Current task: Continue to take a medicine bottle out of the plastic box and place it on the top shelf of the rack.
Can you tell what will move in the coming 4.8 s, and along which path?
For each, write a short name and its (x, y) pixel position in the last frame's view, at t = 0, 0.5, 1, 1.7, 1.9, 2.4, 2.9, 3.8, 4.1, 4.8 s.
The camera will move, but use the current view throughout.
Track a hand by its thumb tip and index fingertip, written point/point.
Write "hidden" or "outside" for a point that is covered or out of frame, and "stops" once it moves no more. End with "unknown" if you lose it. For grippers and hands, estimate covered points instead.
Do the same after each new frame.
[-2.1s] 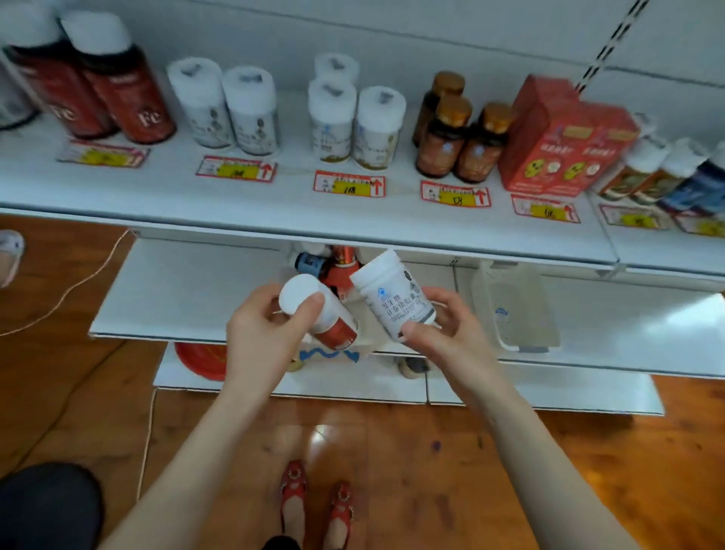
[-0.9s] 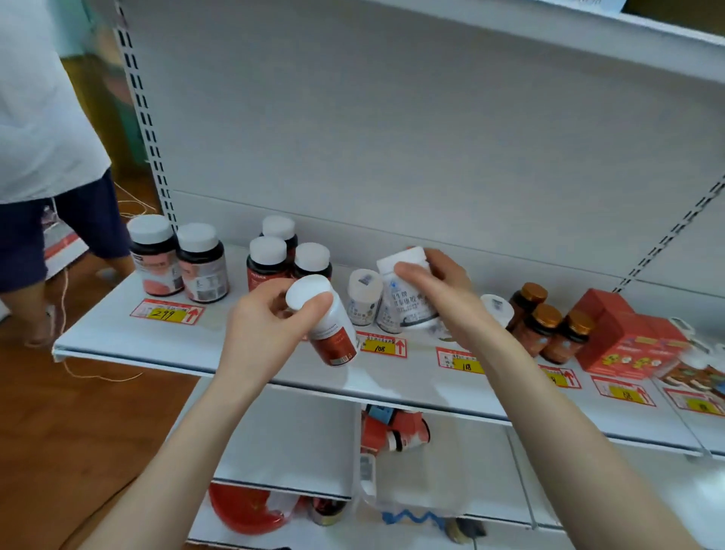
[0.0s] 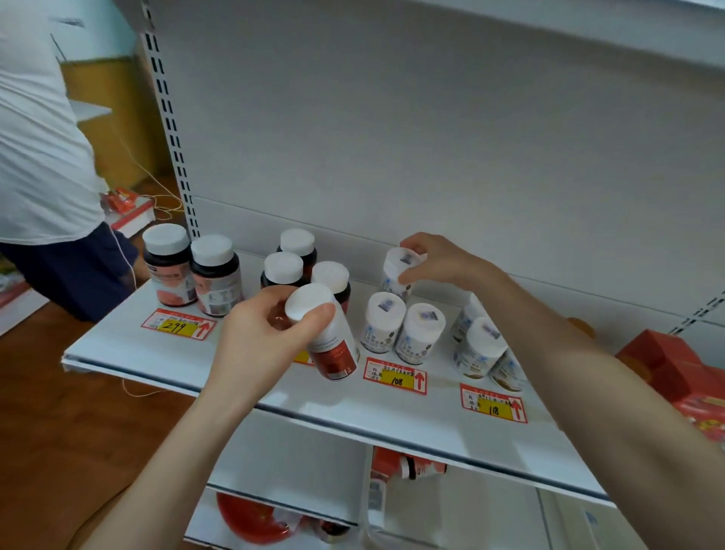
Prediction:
white medicine bottle with grey print: (399, 272) (384, 285) (386, 284) stops
white medicine bottle with red label: (324, 332) (321, 330) (324, 332) (336, 321) (344, 327) (387, 330) (668, 428) outside outside outside
left hand: (330, 307)/(319, 292) (323, 308)/(314, 294) (327, 308)/(318, 299) (328, 273)/(324, 280) (343, 264)/(339, 282) (385, 329)/(382, 281) (678, 458)/(641, 378) outside outside outside
right hand: (398, 279)/(399, 247) (393, 294)/(386, 277) (389, 278)/(386, 273) (374, 306)/(365, 299) (363, 355)/(362, 324) (398, 361)/(386, 335) (691, 371)/(677, 366) outside outside outside

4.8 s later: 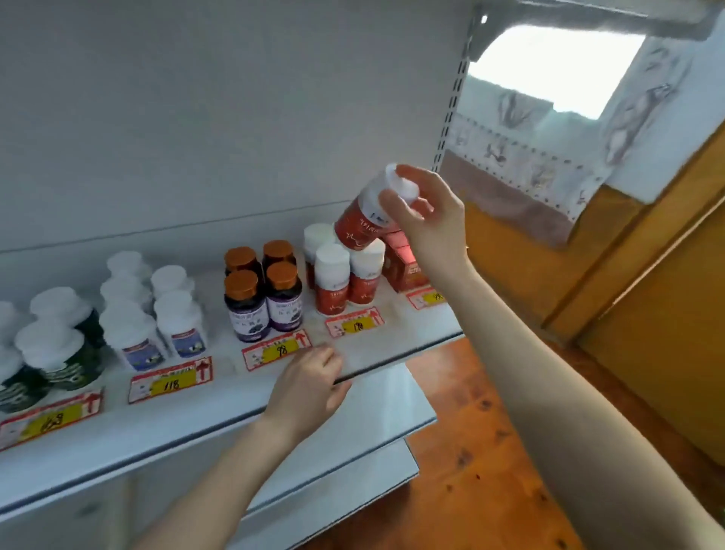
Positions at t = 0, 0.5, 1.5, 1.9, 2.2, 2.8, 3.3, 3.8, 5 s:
white medicine bottle with red label: (374, 209) (319, 191) (293, 230) (293, 230) hidden hidden hidden hidden hidden
left hand: (348, 388)/(332, 387) (351, 372)/(342, 352) (336, 395)/(321, 374) outside unknown
right hand: (385, 190)/(393, 171) (313, 178)/(311, 158) (271, 213)/(265, 215) outside unknown

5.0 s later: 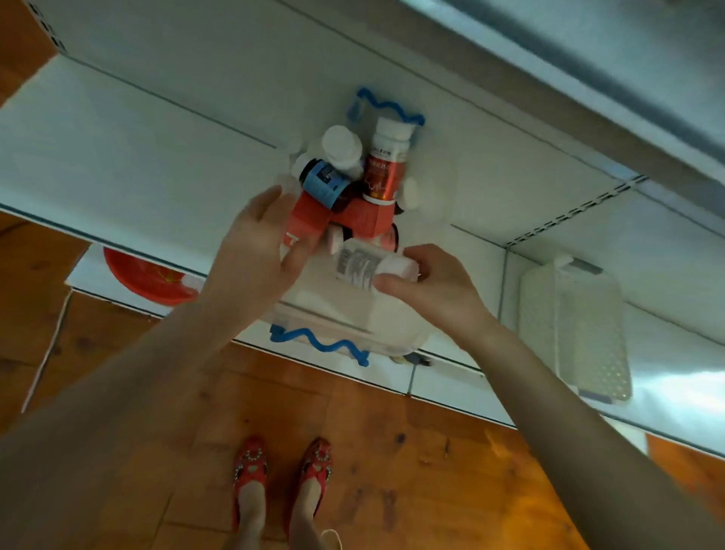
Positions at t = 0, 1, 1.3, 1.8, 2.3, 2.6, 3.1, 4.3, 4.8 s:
white medicine bottle with grey print: (374, 265) (375, 316) (381, 362) (596, 456) hidden hidden hidden outside hidden
white medicine bottle with purple-blue label: (343, 151) (342, 182) (290, 256) hidden hidden hidden hidden hidden hidden
left hand: (314, 230)/(288, 200) (332, 189)/(314, 147) (298, 250)/(275, 205) unknown
right hand: (371, 274)/(390, 257) (393, 311)/(405, 296) (418, 365)/(417, 328) (724, 537)/outside unknown

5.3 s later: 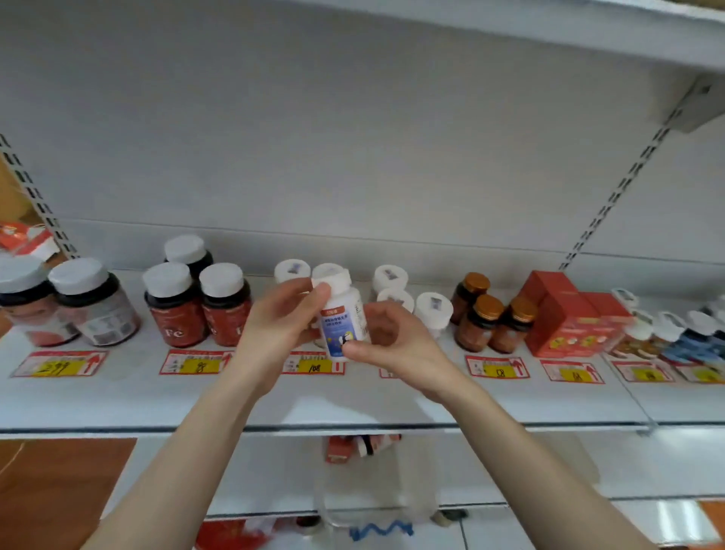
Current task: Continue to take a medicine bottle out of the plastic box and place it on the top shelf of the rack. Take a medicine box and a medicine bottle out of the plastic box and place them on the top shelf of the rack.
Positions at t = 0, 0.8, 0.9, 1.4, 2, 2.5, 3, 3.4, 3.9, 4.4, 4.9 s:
white medicine bottle with purple-blue label: (340, 314) outside outside outside outside outside outside stops
left hand: (324, 283)/(334, 284) outside outside outside outside outside outside outside outside outside (333, 506)/(308, 491)
right hand: (339, 345)/(351, 318) outside outside outside outside outside outside outside (615, 428)/(590, 420) (407, 496)/(401, 487) (345, 448)/(353, 425)

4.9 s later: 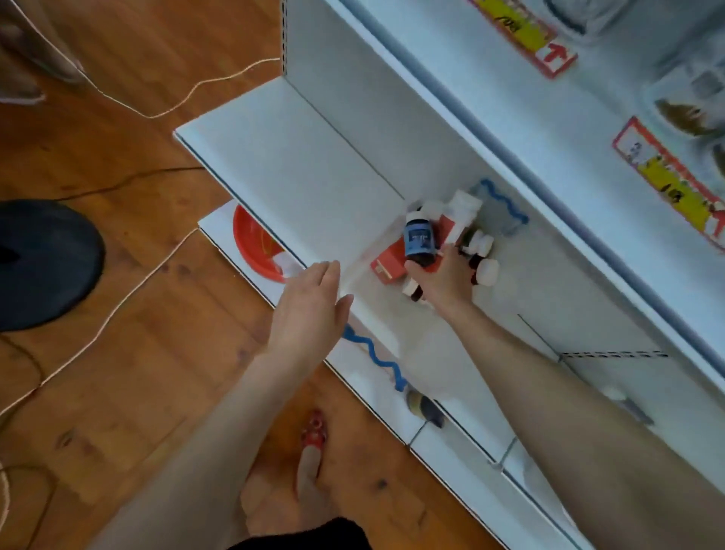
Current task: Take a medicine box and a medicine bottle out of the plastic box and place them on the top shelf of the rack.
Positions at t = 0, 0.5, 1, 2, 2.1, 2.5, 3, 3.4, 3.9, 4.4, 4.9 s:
dark medicine bottle with light blue label: (419, 239) (431, 251) (480, 339) (472, 352) (468, 361) (493, 448) outside hidden hidden hidden outside
red medicine box with yellow cartoon: (391, 262) (391, 262) (406, 253) (411, 264) (410, 280) (391, 336) outside outside hidden outside outside
left hand: (351, 286)/(339, 250) (354, 293)/(344, 257) (411, 288)/(415, 258) (425, 275)/(414, 259) (434, 285)/(426, 263) (430, 362)/(441, 296) unknown
right hand: (405, 261)/(430, 252) (413, 264)/(435, 258) (461, 358)/(492, 348) (451, 371)/(487, 359) (444, 384)/(484, 371) (462, 501)/(513, 442) unknown

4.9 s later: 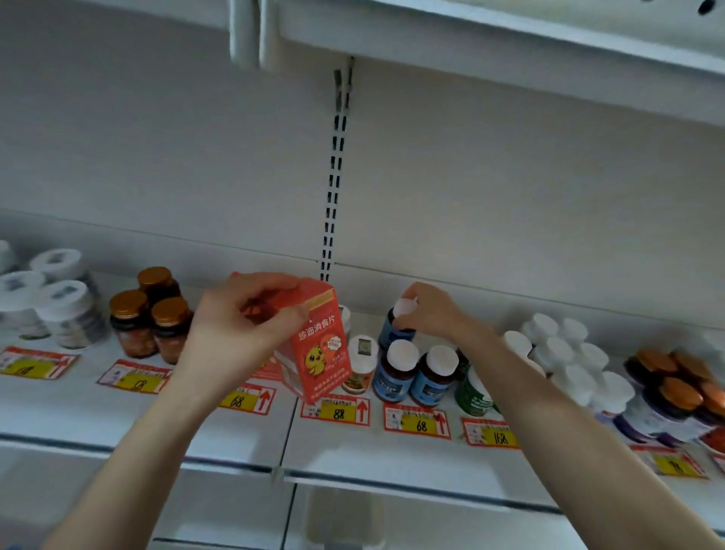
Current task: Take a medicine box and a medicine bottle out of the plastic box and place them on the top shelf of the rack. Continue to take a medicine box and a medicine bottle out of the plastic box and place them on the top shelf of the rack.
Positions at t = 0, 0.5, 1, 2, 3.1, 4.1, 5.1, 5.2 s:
red medicine box with yellow cartoon: (308, 339) (334, 353) (358, 338) (325, 365) (275, 299) (166, 331) hidden hidden
left hand: (305, 307)/(303, 278) (322, 320)/(317, 287) (329, 283)/(315, 282) (307, 370)/(291, 336) (214, 456)/(199, 464) outside outside/(0, 478) outside/(2, 488)
right hand: (391, 320)/(402, 298) (386, 328)/(402, 318) (375, 298)/(361, 291) (328, 307)/(323, 286) (282, 299)/(285, 282) outside (122, 436)/(120, 452) (128, 431)/(130, 444)

